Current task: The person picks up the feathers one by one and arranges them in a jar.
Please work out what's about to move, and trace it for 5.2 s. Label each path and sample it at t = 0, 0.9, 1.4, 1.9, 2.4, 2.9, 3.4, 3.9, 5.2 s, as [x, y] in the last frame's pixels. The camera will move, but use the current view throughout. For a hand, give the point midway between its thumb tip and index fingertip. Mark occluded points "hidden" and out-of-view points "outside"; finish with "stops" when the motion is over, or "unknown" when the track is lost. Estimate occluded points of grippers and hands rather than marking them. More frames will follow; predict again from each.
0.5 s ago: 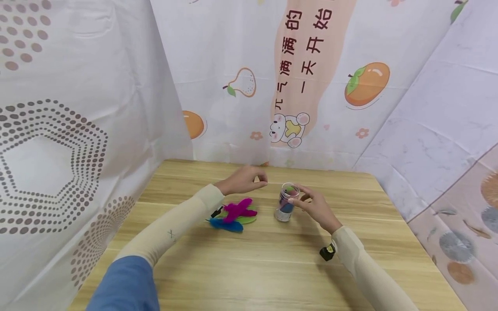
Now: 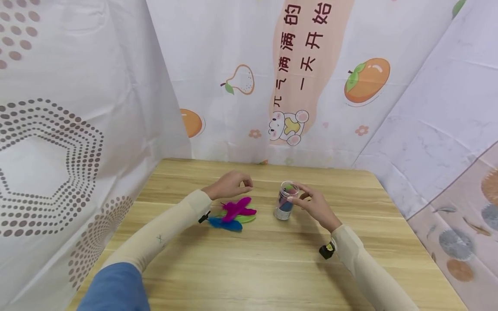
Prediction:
magenta feather: [237, 209] [237, 208] [237, 209] [235, 210] [236, 205] [236, 201] [236, 191] [237, 184] [245, 172]
left hand: [250, 191] [242, 204] [242, 206] [242, 206] [243, 198] [243, 191] [241, 181] [240, 173] [244, 162]

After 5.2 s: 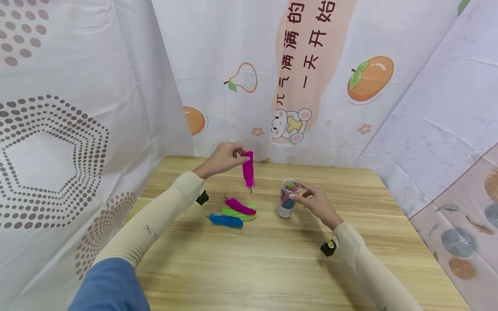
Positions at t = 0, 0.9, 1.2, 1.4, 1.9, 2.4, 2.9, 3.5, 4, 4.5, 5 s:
magenta feather: [248, 169] [258, 160] [263, 158] [267, 157] [275, 156] [281, 160] [287, 167] [290, 178] [291, 185] [293, 187] [293, 188]
left hand: [246, 159] [253, 149] [258, 147] [261, 145] [270, 145] [277, 147] [283, 156] [287, 170] [290, 178] [292, 186] [293, 186]

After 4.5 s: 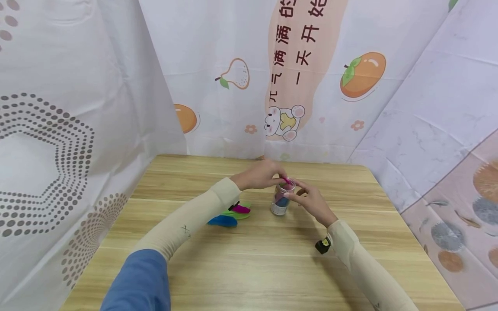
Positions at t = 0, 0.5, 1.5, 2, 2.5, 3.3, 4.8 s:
left hand: [286, 184] [286, 184] [270, 181] [254, 191] [242, 202] [230, 223] [228, 227]

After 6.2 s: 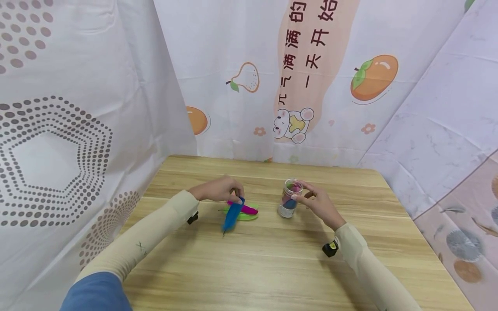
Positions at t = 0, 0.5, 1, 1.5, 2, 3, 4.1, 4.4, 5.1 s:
blue feather: [233, 215] [240, 204] [250, 190] [256, 178] [263, 168] [280, 163] [294, 181] [295, 185] [300, 188]
left hand: [240, 204] [243, 194] [244, 180] [248, 168] [254, 160] [270, 154] [289, 174] [292, 180] [298, 189]

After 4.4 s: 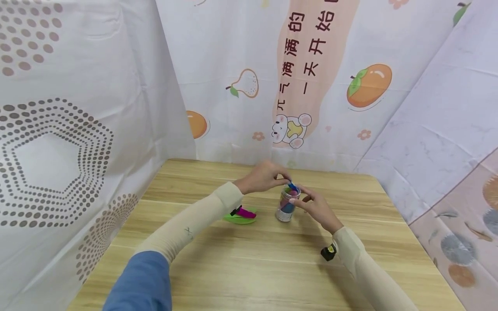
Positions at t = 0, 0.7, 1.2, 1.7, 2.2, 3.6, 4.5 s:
left hand: [290, 184] [296, 193] [296, 193] [285, 185] [263, 189] [242, 216] [238, 216]

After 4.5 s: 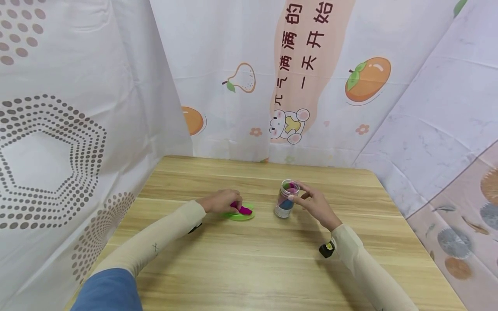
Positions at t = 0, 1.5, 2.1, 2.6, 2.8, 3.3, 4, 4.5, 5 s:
magenta feather: [241, 209] [236, 204] [233, 200] [235, 199] [237, 197] [241, 189] [248, 177] [254, 173] [267, 166]
left hand: [236, 214] [244, 203] [242, 195] [242, 190] [242, 188] [243, 182] [245, 168] [252, 161] [264, 154]

